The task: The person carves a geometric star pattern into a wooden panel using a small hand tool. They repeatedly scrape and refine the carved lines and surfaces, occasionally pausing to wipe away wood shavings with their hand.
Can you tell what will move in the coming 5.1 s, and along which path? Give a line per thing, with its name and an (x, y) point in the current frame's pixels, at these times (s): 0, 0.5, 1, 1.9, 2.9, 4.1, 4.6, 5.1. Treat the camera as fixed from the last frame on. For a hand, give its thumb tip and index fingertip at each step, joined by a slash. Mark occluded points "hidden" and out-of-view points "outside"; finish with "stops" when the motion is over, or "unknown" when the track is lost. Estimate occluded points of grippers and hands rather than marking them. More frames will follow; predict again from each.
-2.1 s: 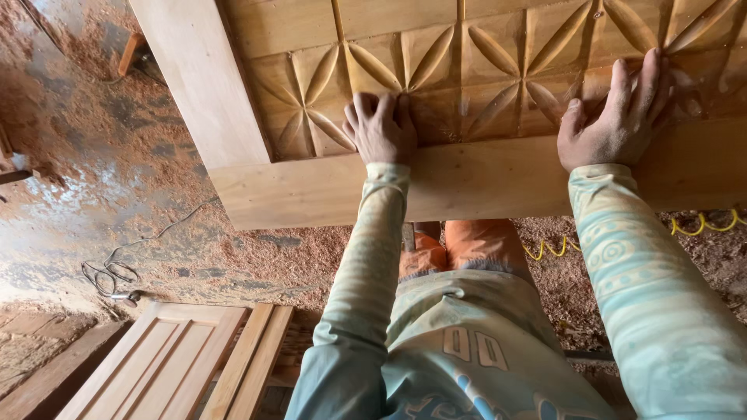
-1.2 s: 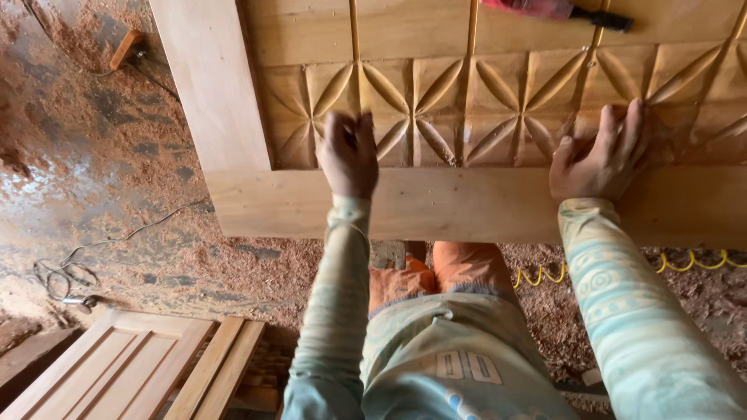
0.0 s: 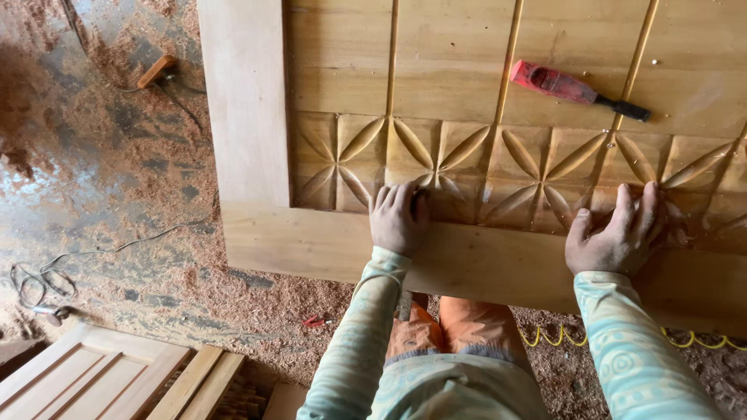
small folded piece of reddish-brown sandpaper: (414, 204) hidden hidden hidden hidden (471, 185) (467, 163) (462, 143)
left hand: (423, 194)/(416, 186) (435, 186)/(426, 180) (434, 181)/(426, 168) (447, 177)/(438, 171) (456, 167)/(446, 165) (434, 215)/(430, 190) (427, 197)/(399, 172) (402, 195)/(376, 169)

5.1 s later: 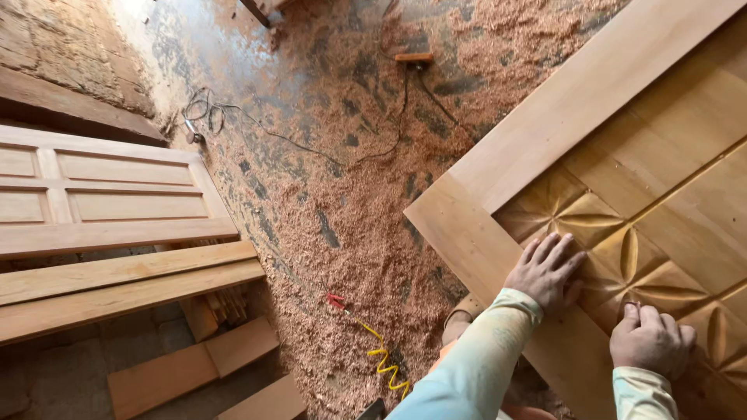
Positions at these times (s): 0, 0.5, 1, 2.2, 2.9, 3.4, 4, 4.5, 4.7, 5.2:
right hand: (632, 321)/(636, 330) (623, 330)/(628, 344) (621, 316)/(625, 331) (628, 307)/(631, 318) (628, 309)/(632, 322) (626, 313)/(633, 329) (627, 310)/(633, 323) (627, 305)/(634, 321) (629, 313)/(633, 328) (630, 304)/(635, 318)

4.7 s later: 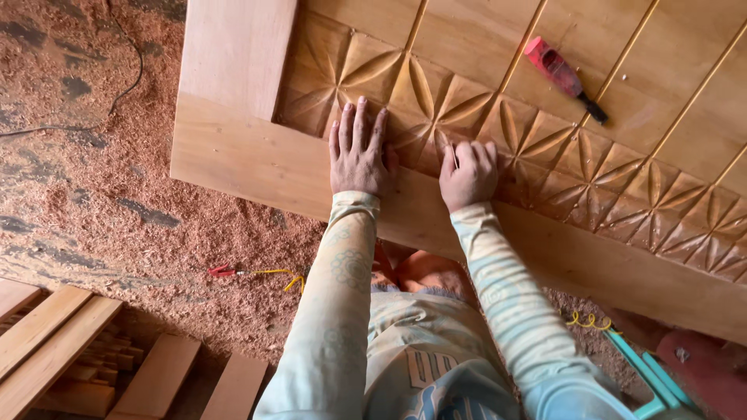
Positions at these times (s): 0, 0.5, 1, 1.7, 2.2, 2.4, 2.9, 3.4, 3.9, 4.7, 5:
small folded piece of reddish-brown sandpaper: (446, 133) (447, 129) (442, 152) hidden hidden hidden hidden (439, 137) (440, 145) (441, 139) hidden
right hand: (447, 142)/(456, 155) (444, 134)/(454, 144) (438, 149)/(449, 158) (451, 122)/(459, 128) (455, 129)/(465, 136) (452, 121)/(461, 131) (446, 136)/(451, 145) (436, 143)/(445, 151) (435, 147)/(444, 154) (438, 145)/(446, 153) (439, 141)/(448, 147)

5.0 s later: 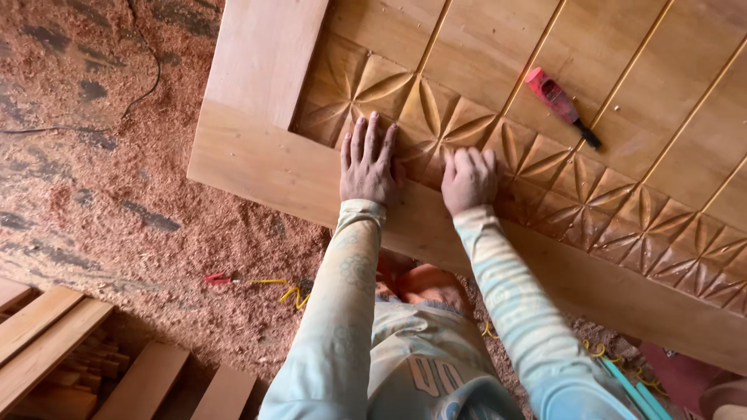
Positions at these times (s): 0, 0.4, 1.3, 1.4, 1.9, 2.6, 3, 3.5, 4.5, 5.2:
left hand: (396, 164)/(393, 123) (398, 161)/(393, 120) (398, 156)/(384, 114) (396, 149)/(383, 108) (400, 153)/(390, 115) (406, 155)/(393, 115) (401, 150)/(392, 112) (402, 149)/(391, 110) (401, 149)/(391, 111) (399, 143)/(389, 107)
right hand: (446, 155)/(454, 162) (448, 156)/(457, 167) (444, 134)/(454, 144) (451, 136)/(463, 145) (450, 125)/(461, 136) (457, 124)/(468, 135) (453, 119)/(461, 126) (455, 120)/(465, 131) (453, 114)/(461, 125) (453, 116)/(460, 126)

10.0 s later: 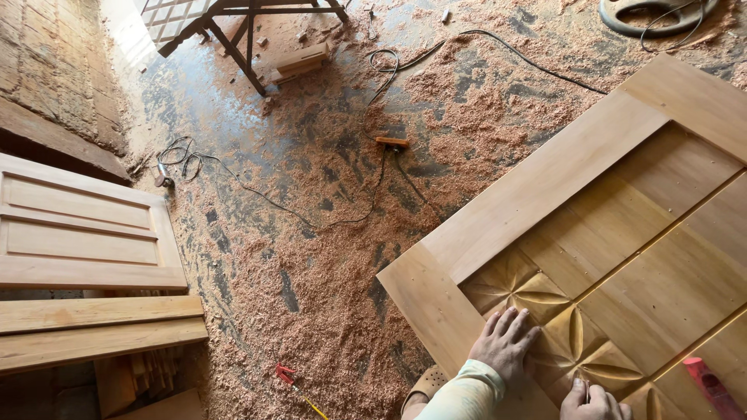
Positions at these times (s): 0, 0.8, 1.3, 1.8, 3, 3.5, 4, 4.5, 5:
left hand: (530, 361)/(537, 326) (531, 359)/(537, 326) (530, 359)/(537, 325) (530, 359)/(537, 326) (531, 358)/(538, 325) (527, 354)/(537, 323) (526, 355)/(533, 322) (495, 364)/(511, 336) (504, 360)/(517, 330)
right hand: (580, 376)/(582, 393) (580, 377)/(582, 393) (580, 375)/(583, 391) (580, 376)/(583, 391) (578, 374)/(582, 389) (578, 371)/(579, 384) (575, 360)/(576, 373) (553, 386)/(554, 397) (551, 385)/(553, 397)

